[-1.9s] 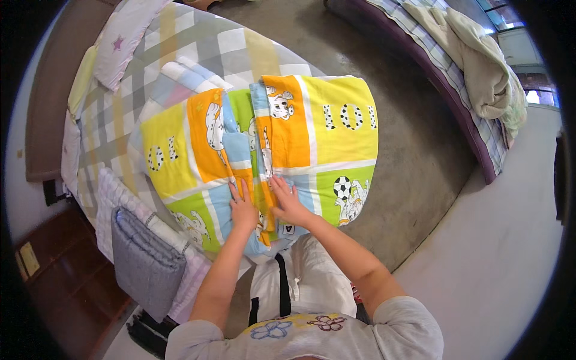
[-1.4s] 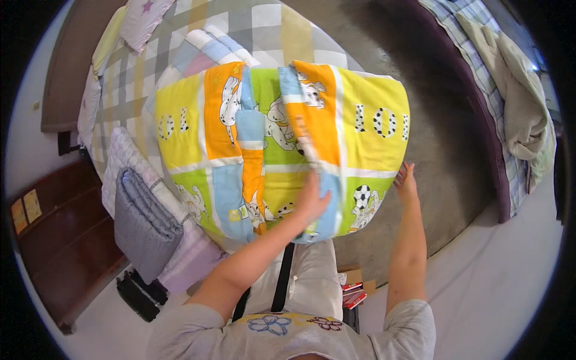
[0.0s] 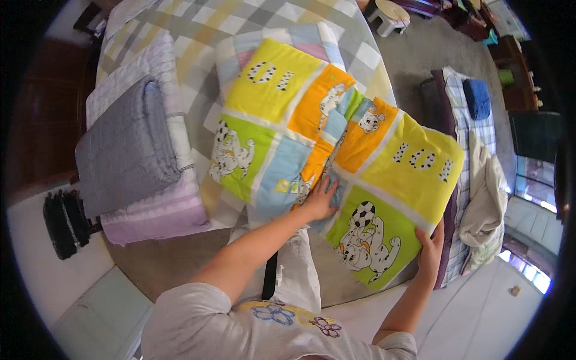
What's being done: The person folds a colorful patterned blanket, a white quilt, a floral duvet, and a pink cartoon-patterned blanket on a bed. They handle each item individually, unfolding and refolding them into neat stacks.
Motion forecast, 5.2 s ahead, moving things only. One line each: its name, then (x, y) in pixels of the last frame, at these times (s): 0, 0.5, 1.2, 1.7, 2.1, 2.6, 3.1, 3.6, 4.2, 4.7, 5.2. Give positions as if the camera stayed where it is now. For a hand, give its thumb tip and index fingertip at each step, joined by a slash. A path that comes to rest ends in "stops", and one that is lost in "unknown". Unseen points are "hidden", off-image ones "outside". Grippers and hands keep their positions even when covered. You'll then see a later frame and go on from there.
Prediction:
colorful dalmatian-patterned blanket: (333, 157) (236, 117) (270, 115) (279, 115) (298, 140) (298, 137) (290, 138) (253, 151) (84, 168) (106, 154) (102, 144)
left hand: (336, 208)/(337, 181) (202, 148)/(220, 153) (229, 132)/(225, 126) (220, 150)/(220, 147) (268, 173)/(250, 137) (251, 147)/(225, 127) (252, 144)/(244, 139) (245, 150)/(236, 127) (85, 197)/(90, 188) (127, 177)/(133, 178) (208, 198)/(201, 187)
right hand: (421, 229)/(433, 209) (228, 173)/(231, 137) (284, 199)/(310, 188) (346, 195)/(370, 170) (320, 204)/(346, 187) (331, 206)/(350, 190) (337, 196)/(367, 186) (344, 197)/(333, 191) (135, 129)/(140, 106) (134, 165)/(131, 142) (295, 257)/(296, 253)

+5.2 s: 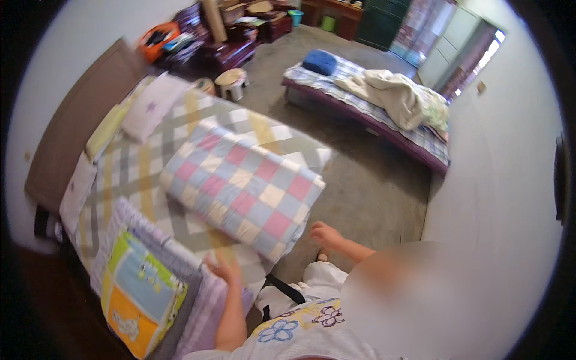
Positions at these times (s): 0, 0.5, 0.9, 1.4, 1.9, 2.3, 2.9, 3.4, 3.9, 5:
white quilt: (389, 94) (389, 94) (389, 94) (389, 94) (388, 92) (385, 78) (358, 103) (300, 126) (231, 151) (241, 195)
left hand: (230, 257)/(218, 249) (365, 187)/(361, 173) (370, 136)/(370, 128) (402, 94)/(388, 93) (388, 88)/(385, 91) (393, 72)/(390, 72) (389, 84)/(376, 81) (317, 155)/(295, 155) (162, 266)/(153, 259) (242, 224)/(235, 209)
right hand: (314, 238)/(312, 236) (399, 190)/(401, 188) (410, 144)/(405, 139) (418, 112)/(424, 110) (418, 107)/(417, 106) (411, 84)/(403, 80) (389, 74)/(374, 64) (312, 58)/(291, 49) (278, 26)/(262, 24) (285, 143)/(270, 155)

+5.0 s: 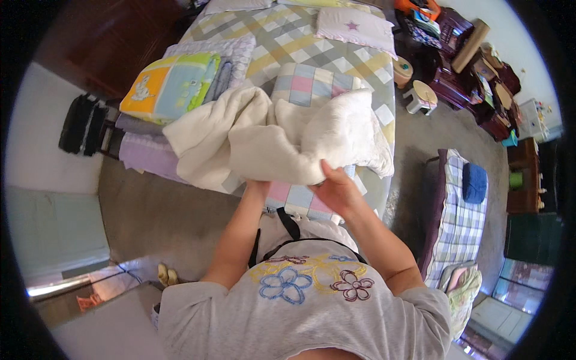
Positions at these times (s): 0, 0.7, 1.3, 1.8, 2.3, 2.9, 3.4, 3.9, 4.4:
white quilt: (279, 139) (307, 131) (277, 140) (284, 144) (259, 147) (256, 140) (213, 63) (212, 125) (242, 137)
left hand: (247, 150)/(263, 139) (170, 143)/(171, 121) (170, 163)/(179, 155) (218, 168)/(233, 169) (205, 136)/(182, 138) (201, 117)/(198, 113) (117, 38)/(111, 39) (162, 126)/(169, 131) (196, 148)/(186, 147)
right hand: (326, 161)/(314, 150) (350, 161)/(332, 177) (389, 133)/(378, 127) (478, 198)/(475, 189) (434, 204)/(430, 197) (382, 164)/(382, 158) (406, 93)/(404, 89) (358, 184)/(357, 179) (344, 201)/(351, 199)

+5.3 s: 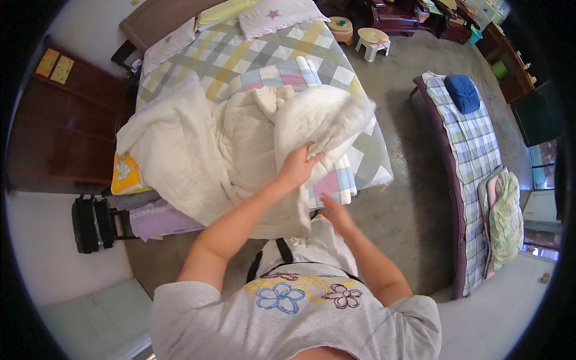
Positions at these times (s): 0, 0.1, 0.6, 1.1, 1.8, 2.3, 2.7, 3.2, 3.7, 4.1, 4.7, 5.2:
white quilt: (243, 153) (241, 151) (254, 158) (310, 164) (331, 126) (341, 123) (318, 115) (289, 139) (282, 140) (287, 144) (294, 128) (262, 125)
left hand: (319, 158)/(317, 147) (321, 173)/(319, 163) (312, 214)/(319, 212) (416, 212)/(398, 203) (476, 169)/(462, 160) (454, 147)/(440, 145) (429, 155)/(412, 161) (330, 204)/(321, 214) (353, 206)/(347, 217) (367, 192)/(365, 200) (372, 182)/(370, 190) (342, 236)/(340, 234)
right hand: (329, 202)/(322, 193) (364, 182)/(346, 183) (352, 116)/(338, 121) (421, 83)/(415, 84) (448, 25)/(439, 23) (429, 55)/(427, 61) (371, 47)/(370, 47) (335, 108)/(333, 92) (350, 82)/(355, 87) (340, 69)/(342, 66) (349, 92)/(346, 77) (333, 185)/(324, 167)

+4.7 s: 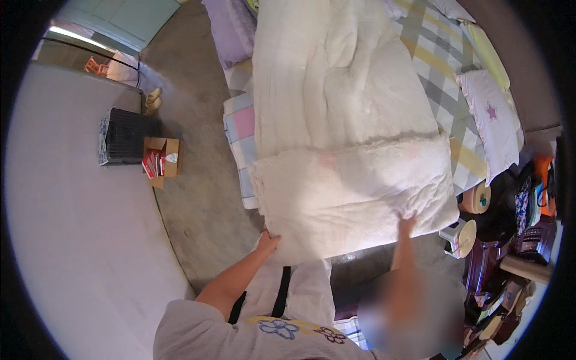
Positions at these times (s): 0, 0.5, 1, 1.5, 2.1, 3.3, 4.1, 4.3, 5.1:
white quilt: (342, 139) (343, 96) (333, 62) (311, 7) outside outside (283, 4) (288, 15) (326, 100)
left hand: (281, 235)/(275, 232) (219, 201)/(221, 199) (205, 106)/(210, 98) outside outside outside outside outside (347, 59)/(362, 52)
right hand: (399, 213)/(418, 210) (274, 190)/(296, 178) (268, 73)/(277, 57) (246, 32)/(246, 27) (205, 27)/(224, 12) outside outside (198, 4)/(210, 4) (231, 100)/(234, 109)

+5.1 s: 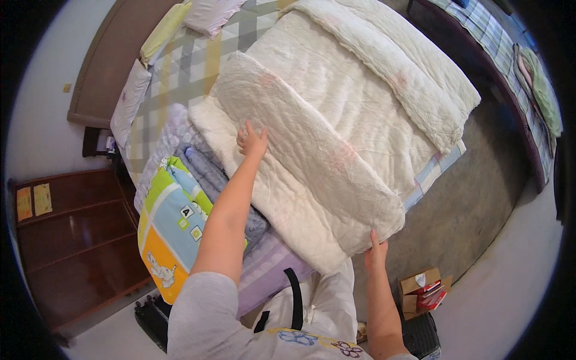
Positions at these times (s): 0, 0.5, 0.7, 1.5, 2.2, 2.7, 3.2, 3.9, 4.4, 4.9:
white quilt: (328, 126) (348, 117) (341, 113) (330, 120) (333, 104) (356, 75) (357, 85) (334, 116) (312, 92) (236, 229)
left hand: (266, 129)/(249, 118) (296, 106)/(305, 94) (321, 120)/(325, 99) (242, 166)/(232, 174) (268, 91)/(252, 91) (249, 59)/(238, 58) (271, 88)/(253, 79) (237, 139)/(236, 149) (171, 88)/(173, 86) (94, 120)/(98, 114)
right hand: (375, 230)/(378, 225) (404, 210)/(406, 205) (405, 196)/(404, 196) (334, 248)/(340, 246) (405, 195)/(417, 181) (402, 184)/(404, 169) (416, 182)/(415, 165) (326, 242)/(319, 227) (391, 269)/(385, 240) outside

